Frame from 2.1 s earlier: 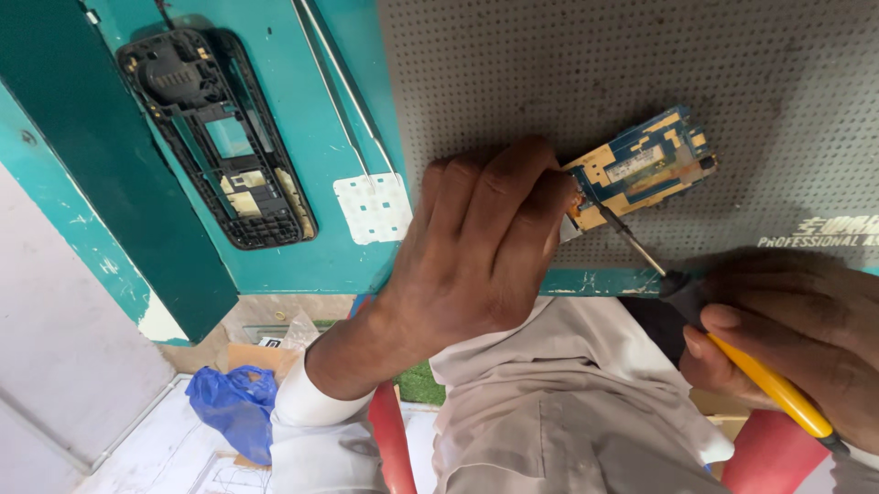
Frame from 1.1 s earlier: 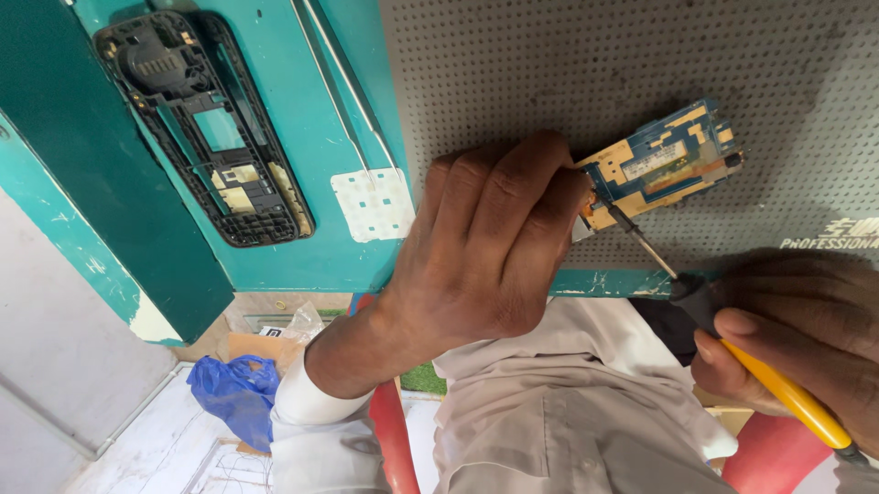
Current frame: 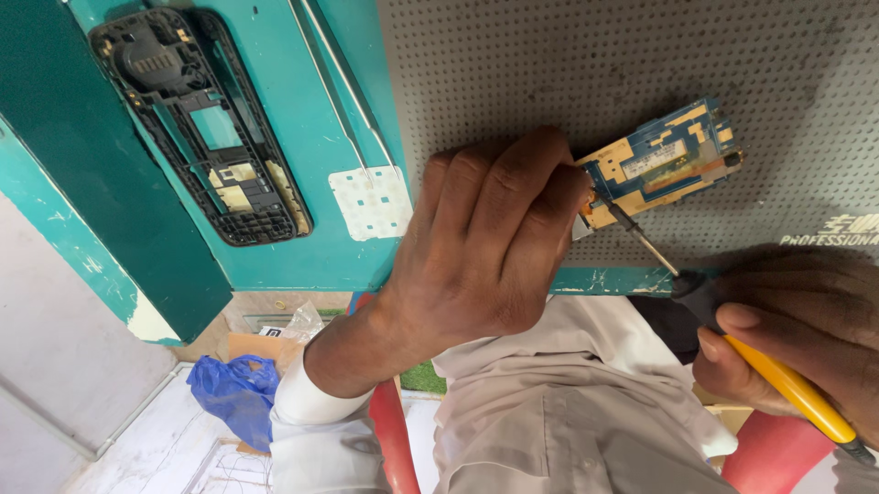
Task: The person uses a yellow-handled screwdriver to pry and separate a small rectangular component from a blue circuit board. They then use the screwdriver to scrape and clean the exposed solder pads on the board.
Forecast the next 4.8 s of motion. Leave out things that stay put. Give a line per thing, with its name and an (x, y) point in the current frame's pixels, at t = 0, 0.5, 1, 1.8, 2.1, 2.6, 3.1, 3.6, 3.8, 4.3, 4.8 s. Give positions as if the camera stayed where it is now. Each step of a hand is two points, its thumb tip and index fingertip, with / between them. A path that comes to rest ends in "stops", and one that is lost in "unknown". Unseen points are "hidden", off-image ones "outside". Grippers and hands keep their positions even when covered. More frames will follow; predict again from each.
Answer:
left hand: (555, 194)/(564, 162) (549, 201)/(562, 167) (556, 216)/(567, 170) stops
right hand: (698, 330)/(735, 334) (703, 346)/(734, 326) (702, 330)/(730, 321) (705, 328)/(734, 314) (694, 332)/(731, 319) stops

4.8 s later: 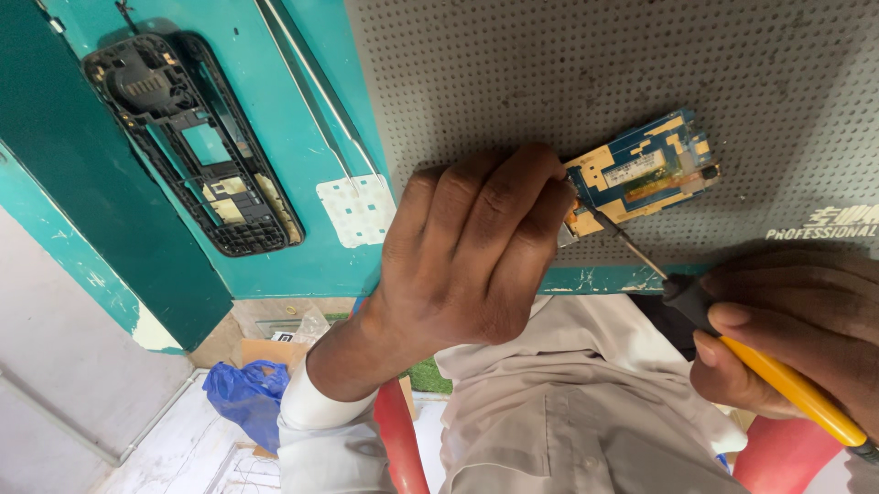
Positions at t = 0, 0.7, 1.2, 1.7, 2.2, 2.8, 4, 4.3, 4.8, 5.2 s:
blue and gold circuit board: (629, 176) (629, 176) (627, 176) (628, 178) (626, 183) (630, 183) (639, 195) stops
left hand: (542, 218)/(548, 172) (545, 218)/(549, 174) (544, 221)/(549, 174) (544, 221)/(548, 177) (544, 224)/(548, 180) (544, 223)/(549, 181) (552, 223)/(554, 216) (546, 213)/(544, 221) stops
right hand: (695, 341)/(729, 318) (698, 343)/(734, 315) (707, 344)/(742, 317) (699, 340)/(736, 314) (705, 340)/(745, 315) (707, 339)/(746, 315) (702, 348)/(744, 329) (702, 339)/(737, 326) (703, 348)/(740, 331) (710, 346)/(742, 323)

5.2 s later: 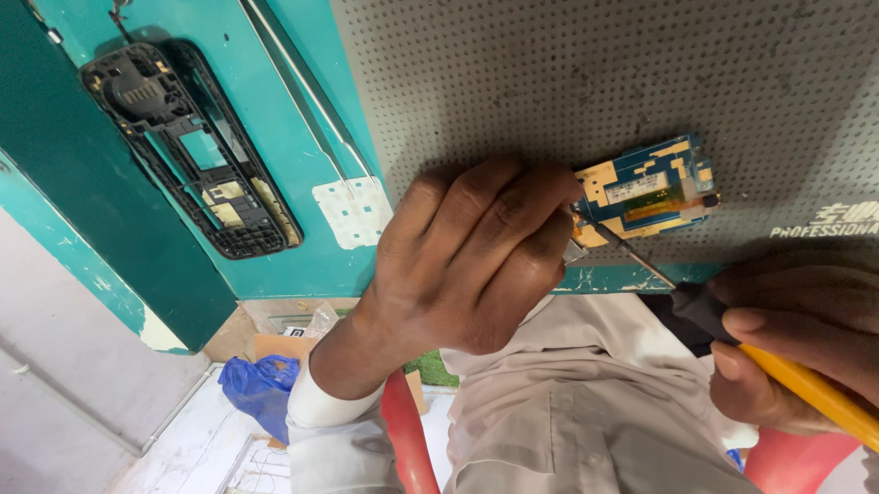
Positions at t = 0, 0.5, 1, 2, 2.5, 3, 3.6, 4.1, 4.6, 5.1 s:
yellow-handled screwdriver-like tool: (738, 342) (749, 342) (747, 342) (741, 341) (748, 342) (873, 169) (723, 235) (829, 264) (841, 253) (844, 241)
blue and gold circuit board: (632, 193) (631, 197) (626, 203) (624, 207) (626, 216) (607, 242) (556, 276) (636, 259) (637, 248) (636, 237)
silver rectangular display module: (573, 250) (574, 252) (573, 255) (568, 257) (569, 255) (539, 251) (413, 185) (446, 217) (453, 200) (460, 200)
left hand: (533, 213)/(533, 223) (533, 220)/(530, 228) (525, 221)/(530, 230) (537, 223)/(531, 217) (541, 237)/(548, 203) (509, 245)/(509, 247) (364, 196)/(360, 172) (409, 232)/(413, 196) (424, 204)/(412, 165) (429, 193)/(425, 162)
right hand: (716, 345)/(749, 322) (730, 341)/(761, 316) (734, 343)/(758, 321) (720, 343)/(753, 320) (735, 341)/(765, 322) (751, 280)/(805, 241) (605, 265)/(671, 256) (706, 241)/(776, 284) (714, 237)/(780, 263) (710, 232)/(779, 257)

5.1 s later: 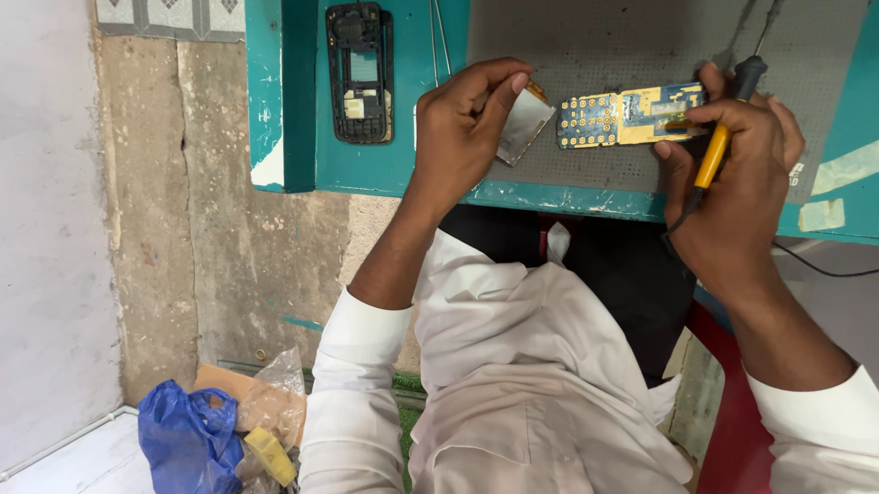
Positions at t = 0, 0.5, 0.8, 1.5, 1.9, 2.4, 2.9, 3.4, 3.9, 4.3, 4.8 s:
yellow-handled screwdriver-like tool: (728, 118) (725, 113) (729, 112) (715, 129) (727, 124) (744, 110) (765, 119) (776, 112) (763, 107) (758, 99) (810, 109)
blue and gold circuit board: (630, 115) (627, 110) (630, 108) (621, 138) (630, 132) (639, 116) (659, 123) (669, 113) (658, 111) (657, 95) (657, 73)
silver rectangular display module: (519, 126) (520, 130) (521, 128) (510, 61) (526, 35) stops
left hand: (520, 81)/(522, 66) (529, 78)/(529, 59) (529, 75)/(529, 56) (548, 19)/(542, 15) (666, 369)/(703, 374) (690, 485)/(747, 460) outside outside/(756, 471) (664, 445)/(717, 301) (629, 176)/(610, 78) (632, 139)/(611, 77)
right hand: (665, 144)/(701, 125) (669, 145)/(699, 121) (670, 143)/(700, 124) (663, 157)/(684, 131) (665, 149)/(695, 129) (678, 138)/(712, 112) (697, 145)/(730, 119) (710, 141)/(742, 116) (700, 137)/(730, 110) (692, 130)/(724, 103) (724, 126)/(773, 116)

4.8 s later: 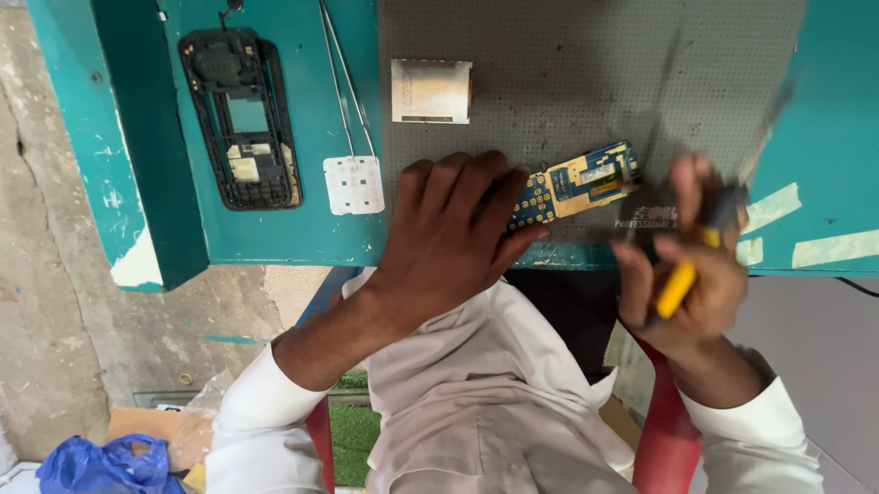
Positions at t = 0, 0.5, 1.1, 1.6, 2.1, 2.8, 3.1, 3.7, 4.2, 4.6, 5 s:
yellow-handled screwdriver-like tool: (706, 240) (631, 248) (633, 262) (621, 276) (620, 278) (681, 257) stops
blue and gold circuit board: (563, 189) (555, 164) (553, 151) (554, 150) (553, 153) (541, 160) (540, 168) (547, 163) (560, 157) (572, 157) (557, 162)
left hand: (542, 235)/(518, 173) (536, 213)/(508, 155) (526, 201)/(506, 148) (526, 196)/(505, 147) (533, 199)/(507, 144) (532, 210)/(543, 170) (532, 217)/(555, 150) (537, 209)/(550, 152) (531, 180)/(530, 160) stops
right hand: (629, 239)/(673, 241) (646, 347)/(637, 241) (619, 270)/(648, 251) (613, 278)/(628, 267) (611, 282)/(631, 272) (678, 276)/(690, 250) (679, 279)/(693, 253) (685, 279)/(701, 257) (677, 276)/(688, 247) stops

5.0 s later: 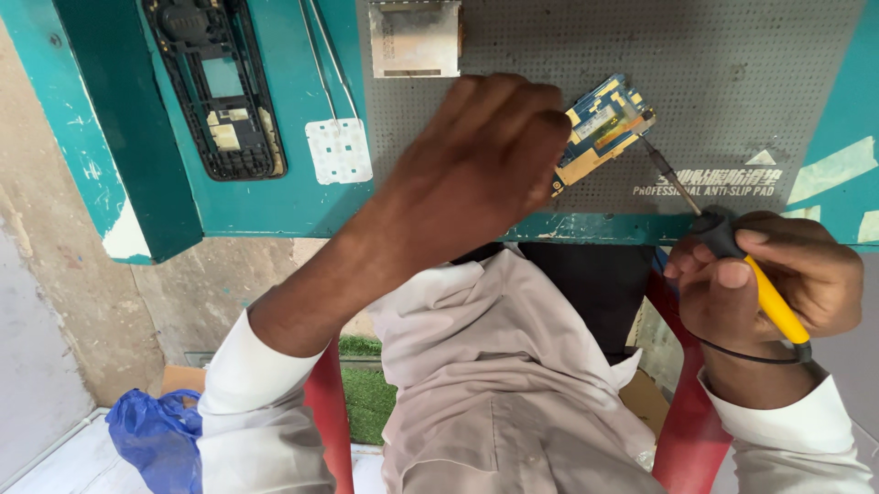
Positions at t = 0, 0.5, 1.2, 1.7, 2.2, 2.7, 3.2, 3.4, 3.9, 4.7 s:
yellow-handled screwdriver-like tool: (736, 255) (688, 246) (663, 259) (638, 255) stops
blue and gold circuit board: (577, 143) (559, 130) (558, 120) stops
left hand: (541, 171)/(546, 141) (483, 150)/(459, 153) (512, 187)/(482, 133) (507, 175)/(485, 128) (507, 176)/(484, 129) unknown
right hand: (731, 281)/(753, 237) (669, 255)/(710, 237) (648, 262)/(682, 248) (626, 258)/(642, 244) (626, 256)/(636, 242) stops

